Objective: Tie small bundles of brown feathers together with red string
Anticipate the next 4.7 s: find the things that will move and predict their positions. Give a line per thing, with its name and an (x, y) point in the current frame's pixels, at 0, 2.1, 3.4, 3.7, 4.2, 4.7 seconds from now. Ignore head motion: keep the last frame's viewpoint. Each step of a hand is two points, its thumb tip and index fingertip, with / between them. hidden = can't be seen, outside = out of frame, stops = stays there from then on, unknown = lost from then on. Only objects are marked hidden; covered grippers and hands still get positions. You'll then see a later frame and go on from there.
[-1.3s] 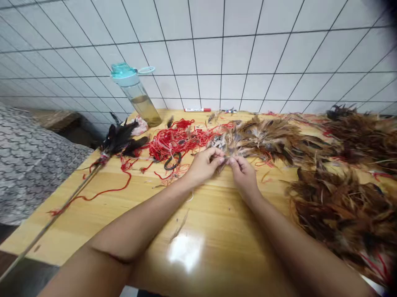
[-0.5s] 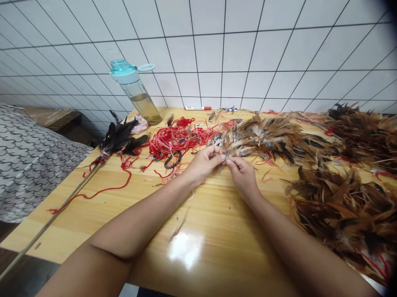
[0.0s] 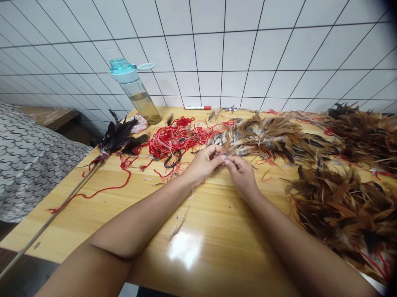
left hand: (231, 156)/(222, 158) (216, 161)/(217, 164) (228, 162)/(218, 160) stops
right hand: (226, 161)/(223, 165) (233, 155)/(229, 157) (227, 161)/(224, 164) (226, 162)/(223, 165) (225, 164)/(223, 168) (222, 163)/(219, 166)

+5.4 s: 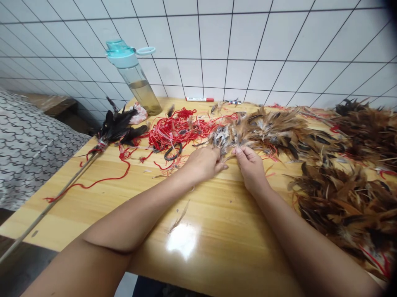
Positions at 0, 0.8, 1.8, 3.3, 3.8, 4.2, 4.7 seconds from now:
left hand: (227, 166)/(218, 162) (224, 149)/(221, 152) (228, 151)/(228, 151) (221, 142)/(216, 144) (230, 152)/(225, 153) (224, 148)/(224, 147) (214, 160)/(217, 164)
right hand: (237, 148)/(232, 153) (238, 149)/(234, 154) (237, 150)/(233, 154) (236, 151)/(230, 155) (229, 154)/(228, 159) (231, 153)/(227, 157) (233, 151)/(230, 156)

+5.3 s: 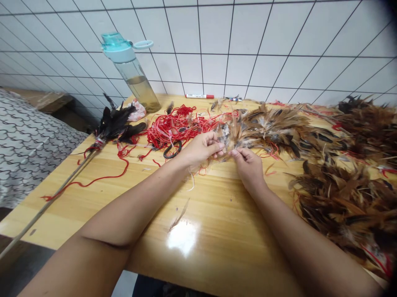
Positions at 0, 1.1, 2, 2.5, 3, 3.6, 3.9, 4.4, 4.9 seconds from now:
left hand: (230, 146)/(223, 146) (221, 160)/(221, 162) (220, 154)/(223, 158) (219, 145)/(222, 147) (225, 157)/(223, 159) (219, 154)/(221, 155) (215, 150)/(219, 152) (218, 156)/(218, 156) (217, 142)/(217, 144)

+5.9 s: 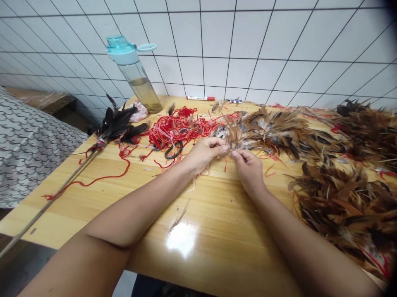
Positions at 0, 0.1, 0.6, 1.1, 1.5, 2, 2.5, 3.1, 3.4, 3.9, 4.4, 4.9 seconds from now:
small bundle of brown feathers: (234, 139) (234, 140) (232, 140) (231, 140) (232, 139) (234, 139) (232, 140) (230, 142) (230, 141) (233, 137) (230, 139) (226, 138)
left hand: (233, 147)/(226, 151) (234, 149)/(226, 151) (230, 151)/(224, 154) (231, 153)/(226, 154) (223, 139)/(222, 138) (207, 161)/(214, 162) (215, 152)/(216, 154) (219, 149)/(219, 151) (223, 150)/(221, 151) (217, 137)/(216, 138) (233, 155)/(227, 156) (230, 149)/(222, 149)
right hand: (233, 152)/(229, 156) (233, 152)/(229, 157) (230, 154)/(228, 159) (227, 155)/(227, 162) (229, 153)/(226, 158) (230, 152)/(230, 158) (229, 155)/(229, 162) (227, 156)/(228, 164) (227, 156)/(227, 163) (231, 152)/(231, 157) (228, 155)/(229, 163) (226, 156)/(223, 157)

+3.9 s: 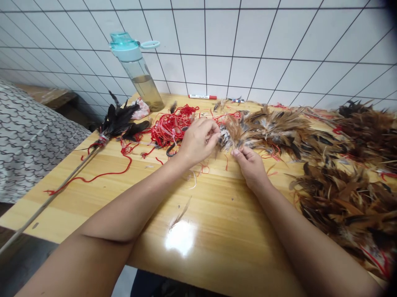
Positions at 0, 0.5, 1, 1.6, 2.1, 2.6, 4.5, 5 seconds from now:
left hand: (219, 135)/(219, 137) (236, 153)/(229, 155) (232, 148)/(225, 147) (235, 153)/(231, 152) (235, 156)/(230, 154) (211, 143)/(211, 144) (219, 135)/(216, 136) (208, 153)/(206, 153)
right hand: (233, 151)/(233, 156) (230, 154)/(231, 162) (229, 154)/(225, 156) (226, 156)/(225, 160) (226, 157)/(225, 162) (232, 149)/(234, 158) unknown

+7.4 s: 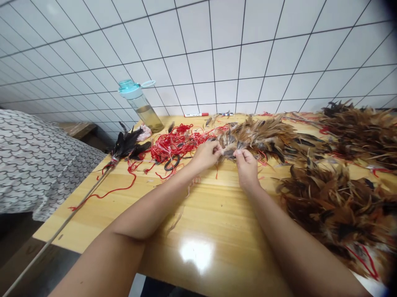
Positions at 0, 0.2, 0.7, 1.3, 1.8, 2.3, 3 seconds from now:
small bundle of brown feathers: (238, 141) (235, 142) (229, 144) (227, 145) (223, 147) stops
left hand: (221, 153)/(221, 154) (213, 156)/(212, 158) (204, 156)/(205, 159) (206, 156)/(206, 158) (218, 159)/(216, 160) (219, 161)/(215, 161) (216, 156)/(212, 157)
right hand: (238, 150)/(234, 156) (234, 152)/(232, 158) (229, 155)/(227, 161) (227, 157)/(226, 163) (222, 160)/(221, 166) stops

